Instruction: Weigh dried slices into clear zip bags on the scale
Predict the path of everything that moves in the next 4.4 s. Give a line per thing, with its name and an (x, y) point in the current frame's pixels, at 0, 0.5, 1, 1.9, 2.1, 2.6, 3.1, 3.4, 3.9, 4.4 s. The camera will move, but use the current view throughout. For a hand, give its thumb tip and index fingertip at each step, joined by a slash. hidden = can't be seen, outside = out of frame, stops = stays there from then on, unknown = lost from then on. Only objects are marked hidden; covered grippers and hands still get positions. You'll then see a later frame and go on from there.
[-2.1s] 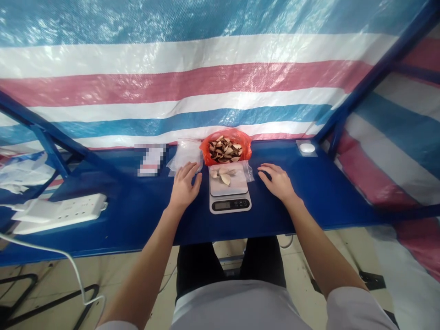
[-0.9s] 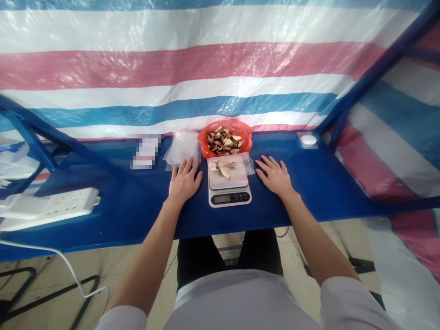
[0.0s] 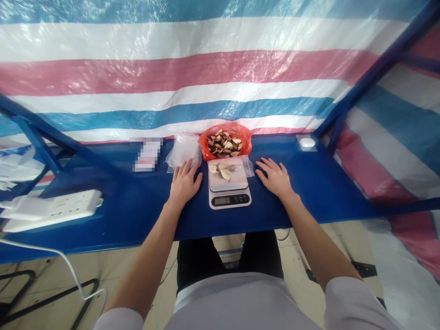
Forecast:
clear zip bag with dried slices: (230, 170) (230, 171) (224, 155) (225, 160) (227, 161) (231, 171) stops
left hand: (200, 174)/(198, 163) (221, 173)/(220, 158) (218, 149)/(220, 147) (235, 173)/(216, 141) (230, 173)/(223, 146) (229, 180)/(230, 157) (203, 165)/(208, 157) (200, 175)/(201, 163) stops
right hand: (259, 170)/(256, 163) (242, 165)/(239, 163) (229, 143)/(220, 145) (225, 146)/(226, 155) (230, 146)/(229, 149) (243, 159)/(243, 161) (258, 160)/(255, 161) (257, 171)/(255, 163) stops

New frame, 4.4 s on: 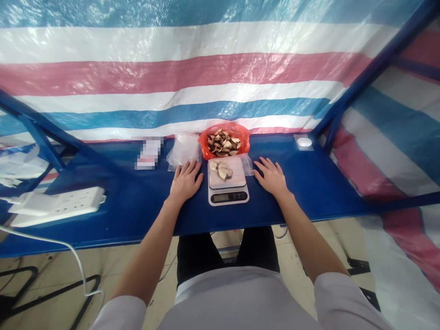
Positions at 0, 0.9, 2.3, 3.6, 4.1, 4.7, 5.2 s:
clear zip bag with dried slices: (229, 168) (229, 171) (201, 156) (202, 157) stops
dried brown slice: hidden hidden hidden hidden hidden (224, 144) (207, 149)
left hand: (202, 174)/(202, 164) (226, 176)/(227, 164) (209, 155)/(205, 142) (209, 155)/(206, 143) unknown
right hand: (255, 170)/(253, 162) (245, 162)/(242, 162) (232, 142)/(230, 144) (228, 140)/(225, 141) (220, 149)/(220, 151) (225, 142)/(223, 143) (208, 141)/(208, 150)

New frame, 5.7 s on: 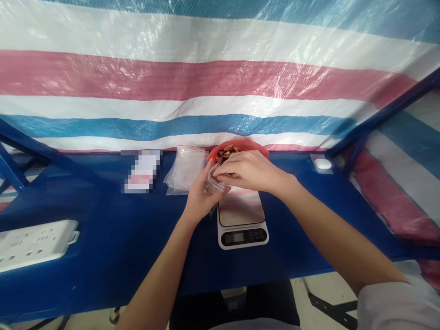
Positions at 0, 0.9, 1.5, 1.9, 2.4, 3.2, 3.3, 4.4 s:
clear zip bag with dried slices: (217, 185) (246, 193) (244, 195) (241, 193) (241, 193) (241, 193) (241, 193) (246, 201)
left hand: (230, 189)/(216, 159) (250, 204)/(244, 168) (235, 200)/(233, 181) (209, 196)/(207, 181) unknown
right hand: (219, 174)/(217, 179) (251, 189)/(250, 193) (267, 190)/(264, 193) (274, 194)/(269, 188) (271, 195)/(268, 185) (272, 196)/(268, 185) (272, 196)/(268, 185) (269, 193)/(266, 186)

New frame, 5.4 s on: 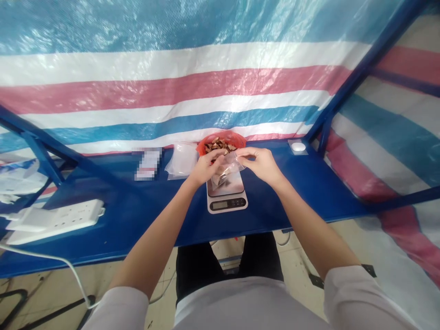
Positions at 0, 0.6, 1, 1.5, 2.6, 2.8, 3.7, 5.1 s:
clear zip bag with dried slices: (225, 171) (231, 167) (234, 168) (232, 167) (227, 167) (226, 167) (225, 169) (226, 172)
left hand: (224, 156)/(227, 152) (230, 151)/(231, 155) (228, 152)/(227, 157) (224, 150)/(224, 155) (218, 150)/(215, 152) (216, 150)/(214, 152) (214, 153)/(212, 155) (218, 156)/(215, 158)
right hand: (239, 159)/(233, 155) (238, 147)/(235, 145) (240, 149)/(237, 153) (241, 149)/(239, 153) (235, 148)/(235, 151) (234, 147)/(236, 151) (233, 150)/(233, 153) (227, 153)/(229, 156)

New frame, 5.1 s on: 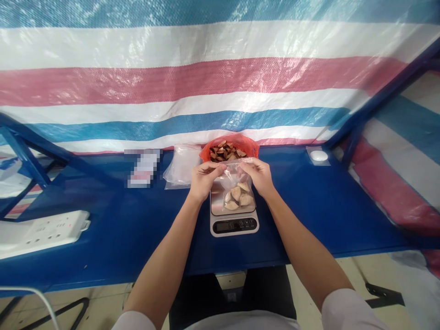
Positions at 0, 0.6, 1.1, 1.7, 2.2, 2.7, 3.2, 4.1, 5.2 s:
left hand: (227, 166)/(223, 168) (231, 168)/(227, 168) (233, 169)/(230, 169) (232, 169)/(230, 169) (233, 170)/(229, 169) (234, 171)/(231, 169) (235, 171)/(232, 172) (234, 168)/(231, 171) (231, 168)/(229, 171)
right hand: (238, 164)/(239, 166) (237, 165)/(238, 167) (235, 168)/(236, 170) (236, 169)/(236, 176) (239, 167)/(241, 180) (239, 167)/(239, 179) (238, 169)/(239, 180) (238, 166)/(239, 169) (243, 163)/(241, 174)

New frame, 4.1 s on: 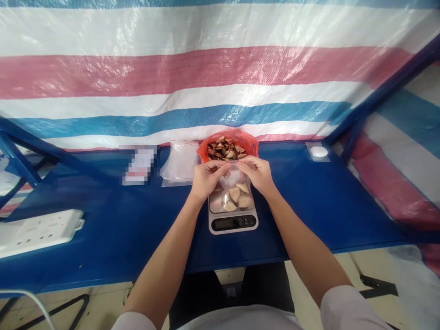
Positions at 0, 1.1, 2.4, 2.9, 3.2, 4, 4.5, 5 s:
clear zip bag with dried slices: (236, 187) (235, 186) (270, 149) (269, 152) (267, 152) (272, 156) stops
left hand: (232, 164)/(230, 168) (229, 164)/(227, 168) (279, 176)/(279, 169) (272, 178)/(270, 161) (270, 178)/(270, 161) (202, 182)/(206, 175) (194, 177)/(196, 167) (193, 174)/(195, 169)
right hand: (237, 162)/(238, 166) (242, 159)/(240, 171) (273, 148)/(273, 143) (271, 159)/(262, 154) (269, 158)/(261, 153) (260, 184)/(251, 180) (255, 184)/(249, 175) (255, 184)/(248, 175)

